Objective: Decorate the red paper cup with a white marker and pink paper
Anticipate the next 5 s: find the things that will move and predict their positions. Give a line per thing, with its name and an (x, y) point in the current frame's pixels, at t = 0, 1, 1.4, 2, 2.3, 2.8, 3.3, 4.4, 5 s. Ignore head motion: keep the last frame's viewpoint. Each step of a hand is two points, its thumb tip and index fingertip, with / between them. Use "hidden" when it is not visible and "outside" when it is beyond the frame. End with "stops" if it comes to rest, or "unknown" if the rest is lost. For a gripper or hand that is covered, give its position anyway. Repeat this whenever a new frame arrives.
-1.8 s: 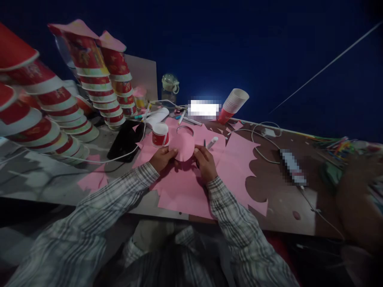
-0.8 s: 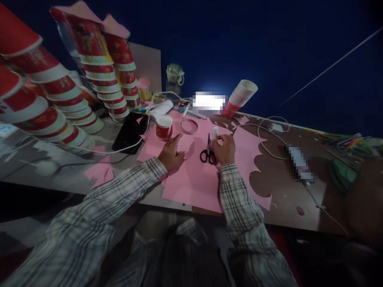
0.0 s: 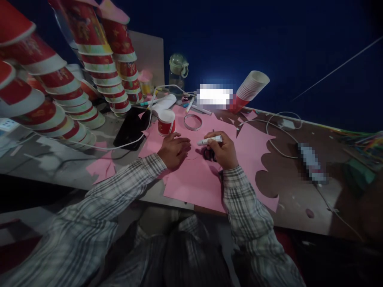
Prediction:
white marker-like glue pen: (211, 140) (194, 146) (196, 144) (195, 145) (195, 148) (195, 149) (197, 146) stops
left hand: (188, 152)/(192, 148) (187, 158)/(189, 138) stops
right hand: (208, 138)/(208, 138) (191, 147)/(192, 146) (195, 143)/(195, 144) (194, 143)/(195, 144) (194, 145)/(195, 146) (193, 145)/(194, 147) (195, 143)/(196, 145) stops

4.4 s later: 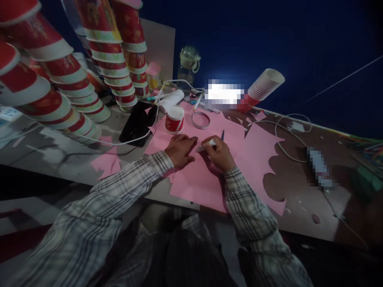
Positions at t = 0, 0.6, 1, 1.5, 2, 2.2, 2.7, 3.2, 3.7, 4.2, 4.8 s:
right hand: (203, 143)/(204, 144) (206, 141)/(205, 143) (203, 143)/(204, 144) (204, 141)/(204, 143) (201, 144)/(201, 145) (204, 141)/(204, 143) (215, 134)/(212, 139) (207, 139)/(207, 142) (201, 144)/(202, 146) (214, 135)/(211, 141) (201, 144)/(202, 145)

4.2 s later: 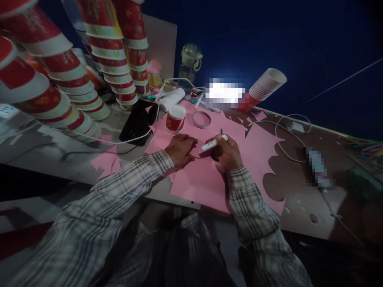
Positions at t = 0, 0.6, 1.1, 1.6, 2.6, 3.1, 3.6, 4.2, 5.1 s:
white marker-like glue pen: (213, 143) (206, 145) (214, 142) (209, 142) (206, 145) (205, 145) (205, 146) (207, 143) (209, 140)
left hand: (194, 158)/(197, 142) (197, 161)/(197, 144) (196, 154)/(196, 144) (192, 147)/(196, 146) (190, 150)/(197, 143) (190, 150)/(196, 142) (190, 150)/(197, 143) (191, 150)/(196, 143) (192, 153)/(197, 143)
right hand: (215, 135)/(212, 141) (202, 143)/(203, 145) (216, 134)/(213, 139) (209, 138)/(208, 141) (202, 141)/(204, 144) (201, 142)/(203, 144) (202, 142)/(204, 145) (205, 139)/(206, 142) (210, 136)/(209, 140)

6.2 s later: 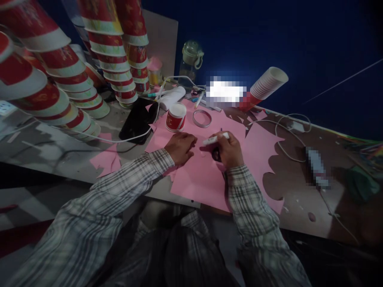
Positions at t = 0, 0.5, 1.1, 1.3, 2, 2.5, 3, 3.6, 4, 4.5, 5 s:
pink paper circle: (199, 147) (199, 147) (199, 147) (199, 147) (199, 147) (199, 147) (199, 147) (202, 145) (205, 138) stops
white marker-like glue pen: (215, 139) (229, 127) (240, 127) (235, 133) stops
left hand: (192, 152)/(196, 142) (191, 152)/(196, 142) (192, 151)/(197, 143) (195, 147)/(198, 145) (194, 139)/(197, 141) (194, 141)/(194, 141) (193, 143)/(193, 140) (195, 140)/(194, 127) (199, 139)/(193, 139) (196, 138)/(191, 139) (195, 138)/(191, 141)
right hand: (217, 133)/(214, 138) (234, 131)/(232, 126) (232, 132)/(235, 130) (229, 135)/(234, 134) unknown

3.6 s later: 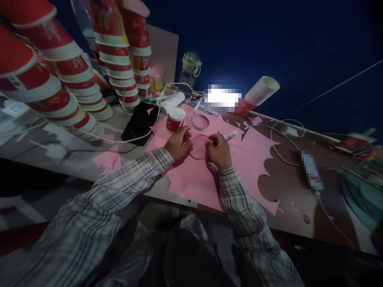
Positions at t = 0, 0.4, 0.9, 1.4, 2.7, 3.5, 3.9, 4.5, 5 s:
pink paper circle: (199, 147) (201, 140) (201, 138) (201, 138) (204, 146) (199, 144) stops
left hand: (193, 142)/(193, 130) (196, 141)/(191, 142) (194, 140)/(190, 141) (193, 140)/(189, 143) (196, 143)/(189, 145) (192, 141)/(189, 142) (192, 142)/(190, 142) (196, 147)/(191, 147) (200, 151)/(192, 149)
right hand: (207, 141)/(209, 138) (210, 139)/(215, 130) (205, 141)/(211, 147) (202, 142)/(208, 144) (213, 134)/(214, 144) (207, 140)/(208, 145) (206, 140)/(208, 143) (208, 139)/(208, 142) (208, 139)/(207, 139)

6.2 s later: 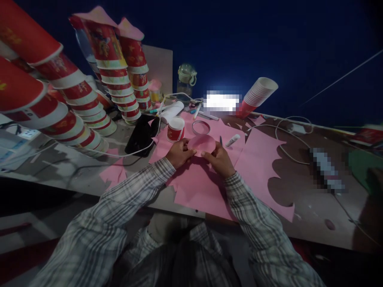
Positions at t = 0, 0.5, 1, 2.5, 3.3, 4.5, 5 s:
pink paper circle: (201, 145) (205, 147) (209, 148) (199, 146) (204, 140) (199, 143) (196, 140)
left hand: (197, 151)/(195, 145) (201, 152)/(195, 154) (203, 155)/(199, 157) (199, 151)/(199, 149) (201, 146)/(191, 156) (203, 150)/(197, 154) (202, 149)/(192, 154)
right hand: (201, 151)/(205, 142) (202, 152)/(205, 144) (207, 149)/(205, 149) (199, 153)/(201, 155) (205, 150)/(210, 157) (205, 149)/(207, 157) (224, 157)/(215, 161)

